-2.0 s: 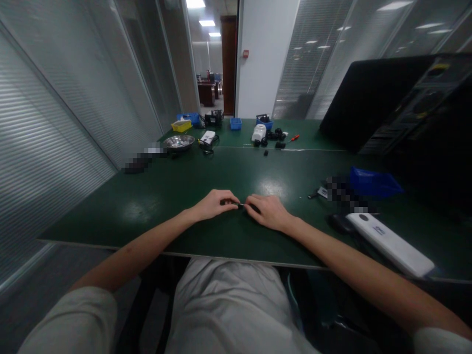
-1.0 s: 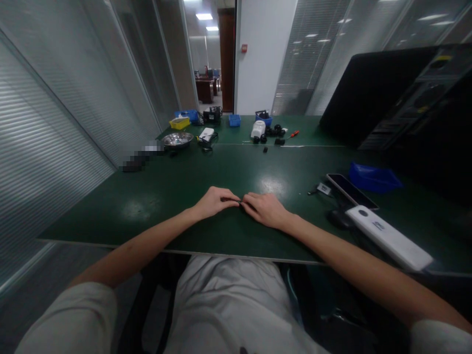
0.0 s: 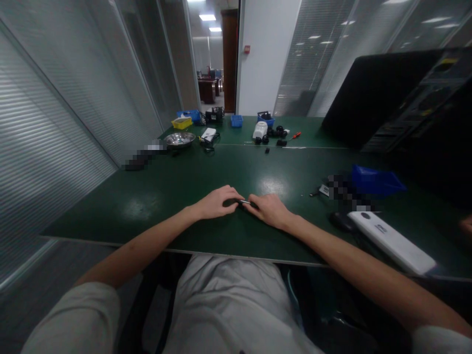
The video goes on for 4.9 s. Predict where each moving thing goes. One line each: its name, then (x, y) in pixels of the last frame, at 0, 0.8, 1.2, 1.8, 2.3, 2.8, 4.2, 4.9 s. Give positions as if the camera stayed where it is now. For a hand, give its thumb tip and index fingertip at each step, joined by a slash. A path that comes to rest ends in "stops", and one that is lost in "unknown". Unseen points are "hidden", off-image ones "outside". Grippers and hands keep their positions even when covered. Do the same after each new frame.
small black plastic part: (240, 204) (170, 176) (118, 178) (116, 179) (116, 180) (116, 180) (237, 208) (237, 207)
left hand: (237, 204)/(245, 201) (169, 180)/(172, 176) (120, 181)/(121, 182) (116, 181)/(115, 178) (116, 181)/(114, 180) (117, 181)/(112, 181) (234, 211)/(234, 205) (235, 210)/(236, 206)

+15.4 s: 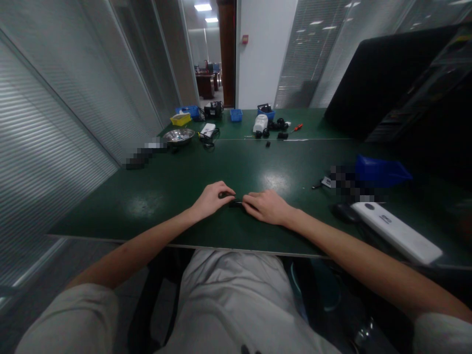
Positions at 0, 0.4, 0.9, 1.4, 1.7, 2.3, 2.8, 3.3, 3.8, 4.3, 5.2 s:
small screwdriver with dark green handle: (246, 204) (249, 202) (249, 203) (249, 201) (250, 201) (249, 202) (249, 202) (249, 202) (249, 202) (252, 196) (255, 193)
small black plastic part: (234, 200) (241, 204) (218, 188) (154, 181) (119, 178) (118, 178) (118, 179) (117, 179) (118, 179) (223, 179) (243, 193)
left hand: (234, 197)/(235, 197) (237, 206)/(239, 201) (215, 189)/(217, 185) unknown
right hand: (244, 206)/(247, 206) (246, 204)/(248, 205) (246, 204)/(249, 206) (246, 203)/(250, 206) (246, 203)/(250, 205) (246, 203)/(250, 205) (246, 203)/(250, 206) (246, 203)/(249, 206) (246, 203)/(250, 206) (248, 198)/(249, 198) (250, 195)/(252, 194)

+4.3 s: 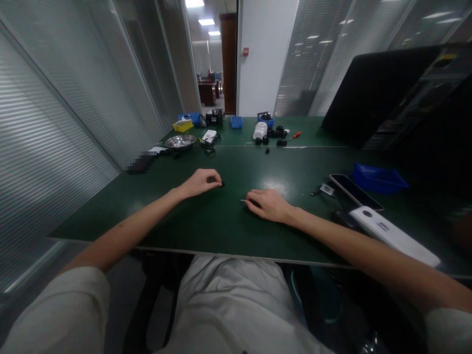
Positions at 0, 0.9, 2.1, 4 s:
small black plastic part: (223, 184) (242, 198) (242, 196) (233, 194)
left hand: (219, 185)/(218, 183) (240, 200)/(243, 197) (240, 197)/(244, 195) (230, 196)/(236, 194)

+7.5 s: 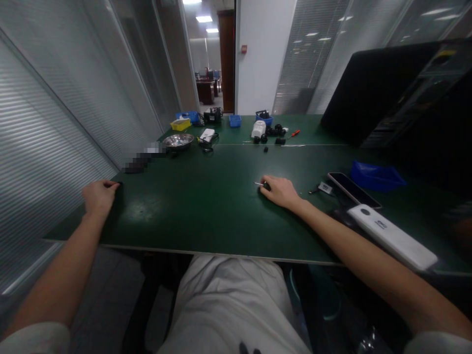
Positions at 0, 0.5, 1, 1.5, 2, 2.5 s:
small screwdriver with dark green handle: (265, 185) (264, 186) (252, 199) (253, 202) (250, 202) (248, 203)
small black plastic part: (120, 185) (137, 182) (238, 203) stops
left hand: (120, 185)/(116, 185) (138, 183)/(134, 184) (238, 206)/(234, 205) (238, 206)/(240, 203) stops
right hand: (262, 188)/(262, 186) (259, 188)/(262, 187) (249, 201)/(249, 200) (249, 204)/(250, 203) stops

